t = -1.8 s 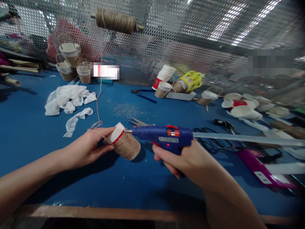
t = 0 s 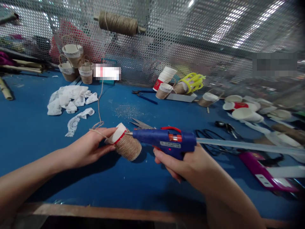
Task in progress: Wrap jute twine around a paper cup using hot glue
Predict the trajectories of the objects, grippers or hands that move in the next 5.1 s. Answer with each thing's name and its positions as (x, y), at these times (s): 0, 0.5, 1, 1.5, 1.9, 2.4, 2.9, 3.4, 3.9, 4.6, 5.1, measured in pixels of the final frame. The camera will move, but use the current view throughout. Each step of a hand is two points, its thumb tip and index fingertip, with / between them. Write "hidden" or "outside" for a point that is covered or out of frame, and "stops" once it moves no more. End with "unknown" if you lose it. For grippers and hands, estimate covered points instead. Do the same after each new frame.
twine-wrapped paper cup: (126, 142) (126, 143) (126, 141) (125, 142) (124, 150) (124, 154) (122, 155) (122, 156) (120, 154) (121, 158) (123, 156)
blue hot glue gun: (169, 141) (172, 136) (156, 107) (141, 110) (147, 113) stops
strand of jute twine: (98, 128) (98, 129) (98, 126) (98, 126) (105, 126) (131, 135) (134, 137) (134, 138) (135, 137) (131, 140) (133, 123)
left hand: (118, 145)/(128, 135) (118, 145)/(128, 135) (117, 145)/(123, 136) (116, 144)/(123, 137) (116, 145)/(120, 141) (119, 148)/(128, 132) (118, 148)/(127, 129) (116, 149)/(127, 126) (117, 147)/(126, 124) (115, 149)/(127, 126) (112, 152)/(125, 128)
right hand: (152, 149)/(158, 156) (154, 148)/(156, 153) (152, 112)/(155, 120) (138, 111)/(142, 114) (113, 131)/(114, 134) (136, 127)/(138, 131) (139, 130)/(141, 134) (137, 131)/(138, 136) (141, 131)/(141, 135) (135, 133)/(136, 138) (135, 132)/(136, 141)

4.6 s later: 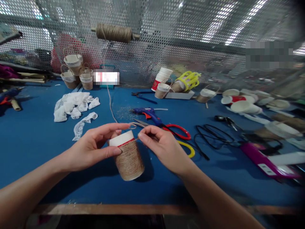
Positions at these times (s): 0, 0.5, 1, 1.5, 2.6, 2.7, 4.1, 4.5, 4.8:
twine-wrapped paper cup: (127, 156) (129, 155) (133, 148) (130, 146) (130, 151) stops
strand of jute twine: (135, 139) (135, 123) (139, 121) (139, 122) (133, 133) (133, 133) (130, 126) stops
left hand: (122, 149)/(130, 126) (119, 151)/(129, 129) (126, 150)/(128, 132) (129, 152)/(125, 151) (129, 154)/(127, 152) (129, 154)/(127, 153) (128, 152)/(128, 155) stops
right hand: (138, 133)/(140, 137) (138, 132)/(140, 140) (141, 128)/(141, 136) (139, 132)/(138, 135) (138, 134)/(138, 137) (138, 134)/(137, 137) (135, 136)/(135, 137) stops

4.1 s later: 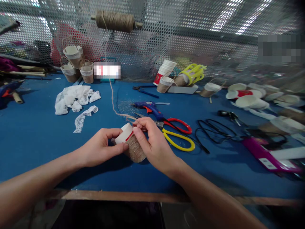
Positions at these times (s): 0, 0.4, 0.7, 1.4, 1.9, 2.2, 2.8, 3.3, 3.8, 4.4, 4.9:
twine-wrapped paper cup: (131, 142) (131, 143) (131, 143) (131, 143) (131, 141) (131, 142) (133, 141) (130, 141) (129, 135) (129, 131) (134, 142)
strand of jute twine: (131, 118) (132, 118) (131, 119) (132, 117) (133, 116) (135, 115) (136, 114) (132, 118) (126, 154) (124, 154) (98, 94)
left hand: (129, 144)/(128, 147) (129, 144)/(129, 148) (129, 145)/(130, 146) (129, 147)/(130, 147) (133, 152)/(130, 144) (116, 122)/(113, 126) (133, 151)/(127, 138) (129, 145)/(125, 145) (128, 143)/(122, 146) (126, 139)/(123, 140) (131, 145)/(128, 146)
right hand: (135, 128)/(136, 129) (135, 127)/(134, 128) (136, 128)/(134, 129) (135, 128)/(134, 129) (134, 127)/(134, 127) (137, 126)/(136, 128) (137, 124)/(138, 128) (135, 129)/(135, 129) (131, 140)/(129, 141) (119, 136)/(120, 127) (100, 99)/(106, 105)

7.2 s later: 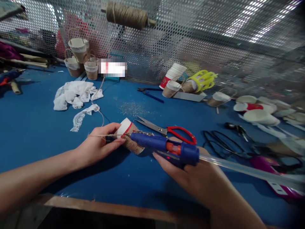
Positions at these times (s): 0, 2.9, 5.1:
blue hot glue gun: (167, 148) (171, 140) hidden
left hand: (125, 139)/(127, 133) (121, 144)/(129, 126) (121, 144)/(129, 126)
right hand: (164, 148)/(156, 155) (177, 144)/(159, 148) unknown

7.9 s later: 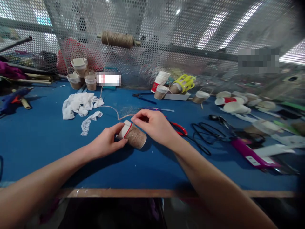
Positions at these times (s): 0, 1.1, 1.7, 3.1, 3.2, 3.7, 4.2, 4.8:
twine-wrapped paper cup: hidden (134, 135) (134, 135) (133, 139) (134, 139) (132, 138) (130, 134) (133, 128)
strand of jute twine: (125, 116) (127, 120) (127, 120) (126, 122) (127, 122) (129, 118) (126, 126) (115, 121)
right hand: (133, 119)/(133, 122) (132, 119)/(134, 123) (133, 118)/(135, 122) (136, 123)/(136, 126) (136, 122)/(136, 126) (134, 121)/(136, 126) (132, 127)/(133, 129) (141, 116)/(144, 112)

